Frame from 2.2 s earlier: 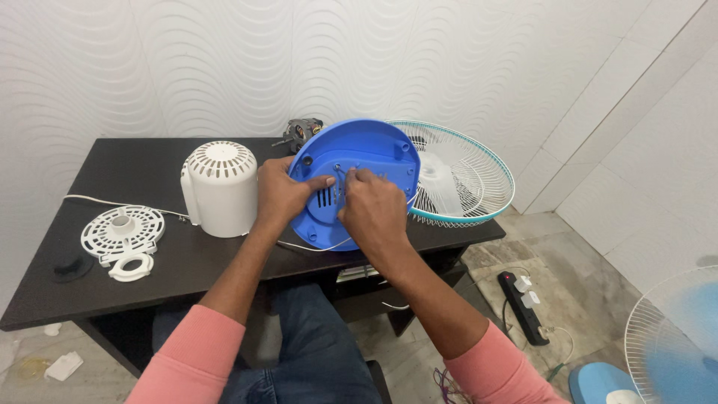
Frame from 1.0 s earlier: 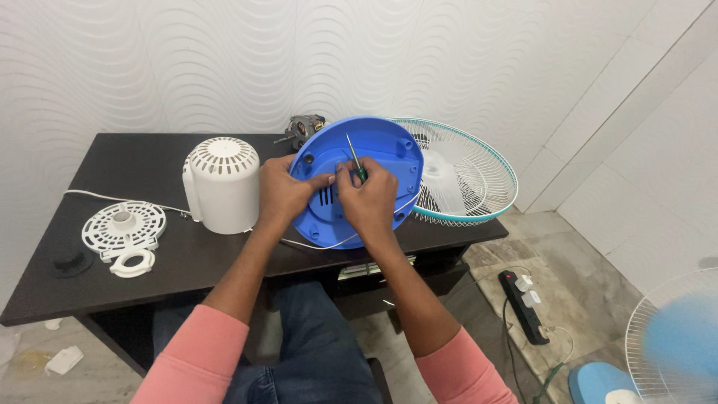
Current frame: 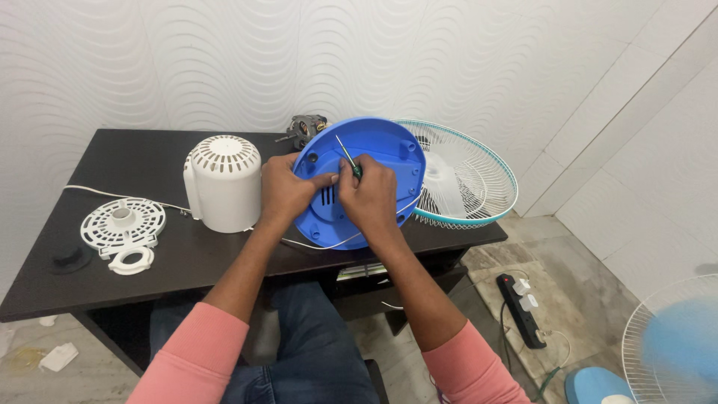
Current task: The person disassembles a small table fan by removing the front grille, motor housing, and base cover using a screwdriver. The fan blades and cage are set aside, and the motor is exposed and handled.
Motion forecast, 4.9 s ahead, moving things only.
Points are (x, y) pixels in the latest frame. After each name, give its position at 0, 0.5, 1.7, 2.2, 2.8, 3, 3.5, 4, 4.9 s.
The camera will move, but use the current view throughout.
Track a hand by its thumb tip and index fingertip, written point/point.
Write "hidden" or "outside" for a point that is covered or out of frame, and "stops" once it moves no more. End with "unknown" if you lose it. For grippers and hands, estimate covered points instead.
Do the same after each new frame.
green-handled screwdriver: (353, 165) (355, 164) (358, 167) (361, 167) (337, 210) (260, 236) (188, 228) (230, 214) (240, 216)
left hand: (335, 175)/(323, 164) (331, 174)/(322, 160) (334, 176)/(323, 165) (335, 177)/(325, 165) (270, 202)/(262, 184) (193, 234)/(176, 208) (181, 245)/(167, 215) (185, 237)/(167, 209) (166, 229)/(140, 193)
right hand: (342, 161)/(350, 174) (340, 164)/(349, 171) (339, 162)/(351, 168) (350, 166)/(354, 170) (318, 204)/(323, 204) (249, 235)/(254, 231) (183, 231)/(185, 225) (216, 210)/(227, 222) (227, 216)/(231, 231)

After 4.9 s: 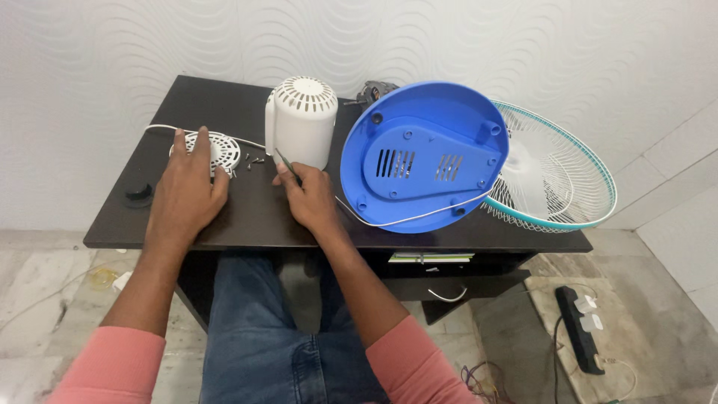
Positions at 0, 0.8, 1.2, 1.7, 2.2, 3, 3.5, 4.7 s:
blue plastic fan base: (424, 157) (424, 157) (424, 152) (420, 147) (433, 145) (413, 144) (409, 145) (402, 147)
green-handled screwdriver: (291, 168) (373, 138) (497, 177) (489, 187) (486, 187) (496, 181) (483, 191) (479, 188)
left hand: (220, 170)/(201, 131) (337, 149)/(305, 102) (358, 148)/(353, 134) (351, 149)/(349, 141) (400, 132)/(382, 76) (489, 162)/(493, 153) (490, 156)/(487, 155) (466, 141)/(471, 139)
right hand: (278, 166)/(279, 183) (374, 156)/(357, 152) (494, 180)/(480, 177) (495, 193)/(491, 193) (491, 192)/(495, 191) (499, 178)/(499, 195) (490, 190)/(471, 199) (480, 182)/(467, 185)

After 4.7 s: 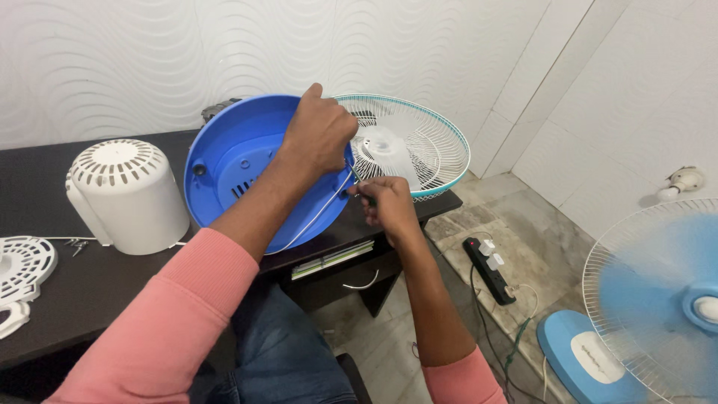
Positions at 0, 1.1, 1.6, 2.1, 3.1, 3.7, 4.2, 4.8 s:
green-handled screwdriver: (361, 189) (366, 164) (366, 165) (359, 161) (352, 166) (352, 168) (351, 178) (351, 183)
left hand: (331, 147)/(335, 144) (330, 146)/(328, 128) (329, 142)/(329, 129) (328, 137)/(329, 132) (328, 132)/(330, 136) (331, 137)/(331, 137) stops
right hand: (359, 183)/(350, 190) (361, 166)/(361, 158) (357, 162)/(358, 161) (351, 159)/(355, 173) (358, 169)/(345, 177) (348, 178)/(353, 175) (347, 184)/(340, 181) (352, 175)/(340, 192)

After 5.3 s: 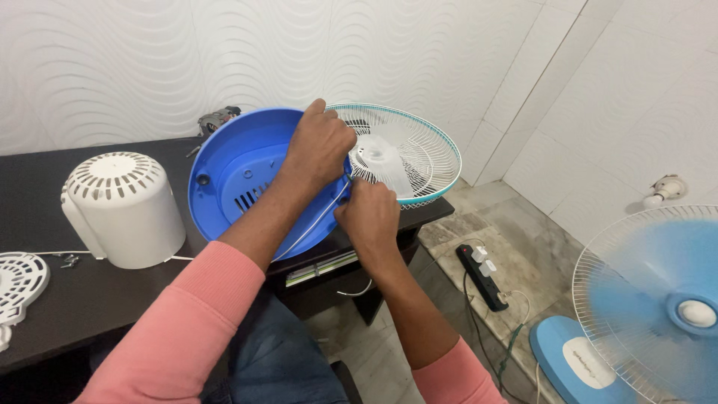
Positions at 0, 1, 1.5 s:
right hand: (350, 197)/(355, 194) (358, 182)/(355, 179) (364, 183)/(356, 177)

